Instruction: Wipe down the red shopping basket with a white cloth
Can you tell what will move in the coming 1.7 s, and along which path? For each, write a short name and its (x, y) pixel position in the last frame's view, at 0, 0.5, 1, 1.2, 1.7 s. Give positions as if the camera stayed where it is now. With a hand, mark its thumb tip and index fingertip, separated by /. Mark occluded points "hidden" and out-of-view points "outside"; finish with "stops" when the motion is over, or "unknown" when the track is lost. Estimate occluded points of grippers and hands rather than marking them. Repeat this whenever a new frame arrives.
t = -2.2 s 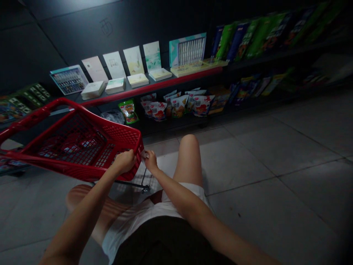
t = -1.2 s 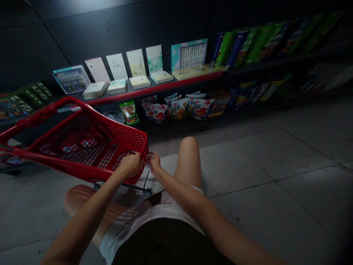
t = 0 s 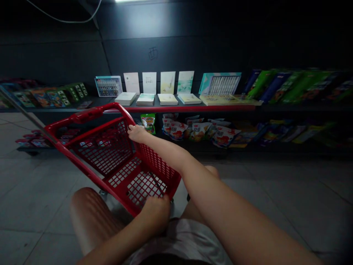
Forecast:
red shopping basket cart: (124, 162) (132, 166) (146, 158) (149, 158) (150, 158)
white cloth: hidden (140, 129) (167, 174) (169, 152) (160, 160)
left hand: (165, 210)/(165, 206) (165, 223)/(161, 222) (154, 215)/(150, 210) (152, 213)/(144, 205) (119, 167)/(113, 158)
right hand: (134, 136)/(134, 138) (142, 129)/(141, 132) (170, 170)/(168, 172) (174, 155)/(171, 154) (164, 157)/(160, 157)

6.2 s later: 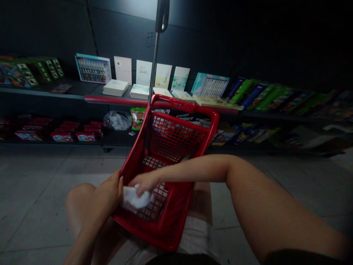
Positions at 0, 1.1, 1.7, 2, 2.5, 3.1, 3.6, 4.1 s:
red shopping basket cart: (163, 169) (161, 166) (160, 160) (157, 156) (146, 154) (131, 154) (126, 155) (129, 153)
white cloth: (137, 198) (176, 174) (176, 164) (180, 146) (160, 158) (161, 150) (165, 147) (168, 151)
left hand: (121, 179)/(122, 177) (120, 168)/(119, 166) (172, 206)/(166, 205) (158, 200)/(153, 200) (138, 198)/(133, 198) (153, 155)/(144, 157) (147, 159)/(140, 161) (149, 159)/(142, 161)
right hand: (141, 192)/(134, 192) (188, 176)/(185, 178) (185, 176)/(175, 170) (189, 157)/(180, 150) (166, 168)/(159, 164) (157, 160)/(157, 149) (160, 158)/(159, 146) (166, 157)/(163, 147)

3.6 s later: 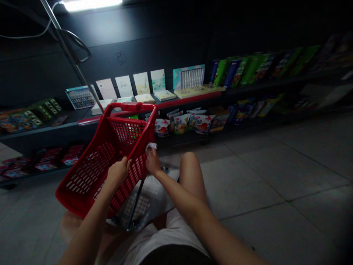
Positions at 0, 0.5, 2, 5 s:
red shopping basket cart: (112, 162) (114, 160) (119, 154) (114, 156)
white cloth: (151, 147) (154, 150) (117, 189) hidden
left hand: (130, 161)/(127, 165) (132, 161)/(128, 164) (117, 152)/(130, 170) (126, 161)/(122, 165)
right hand: (148, 158)/(145, 147) (154, 156)/(150, 148) (115, 207)/(111, 196) unknown

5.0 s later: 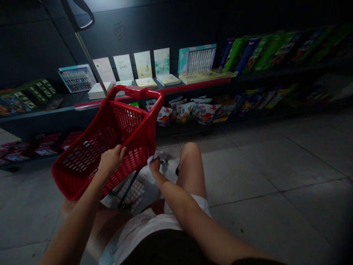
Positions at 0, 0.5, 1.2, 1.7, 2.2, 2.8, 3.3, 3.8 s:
red shopping basket cart: (112, 144) (114, 142) (110, 146) (109, 145) (104, 147) (106, 147) (104, 146) (100, 146)
white cloth: hidden hidden (159, 117) (147, 148) (141, 146) (143, 119) (145, 124) (154, 114)
left hand: (125, 149)/(121, 153) (126, 149)/(121, 153) (123, 153)/(118, 157) (118, 154)/(114, 159) (111, 155)/(107, 161) (108, 156)/(103, 162) (102, 154)/(99, 160) (157, 131)/(146, 128)

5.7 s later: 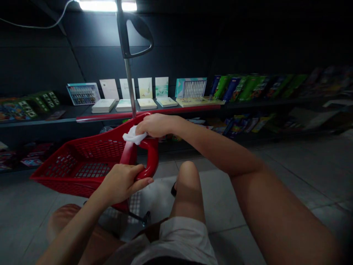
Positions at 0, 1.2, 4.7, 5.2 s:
red shopping basket cart: (99, 160) (103, 162) (91, 167) (90, 168)
white cloth: hidden (151, 140) hidden (133, 125)
left hand: (150, 180)/(137, 182) (137, 196)/(124, 198) (130, 192)/(114, 190) (126, 194)/(112, 193)

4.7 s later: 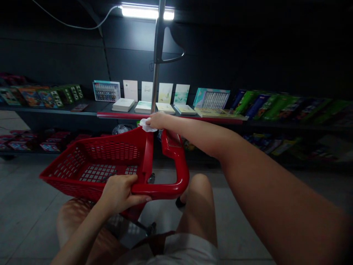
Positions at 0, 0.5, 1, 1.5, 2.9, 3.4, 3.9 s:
red shopping basket cart: (113, 163) (112, 164) (110, 165) (112, 166) (123, 176) (132, 170) (141, 165)
white cloth: hidden (157, 128) (165, 127) (180, 155) (168, 132) (178, 143) (187, 149)
left hand: (148, 197)/(131, 192) (144, 199)/(129, 194) (140, 207)/(124, 199) (136, 208)/(123, 198) (131, 246)/(135, 214) unknown

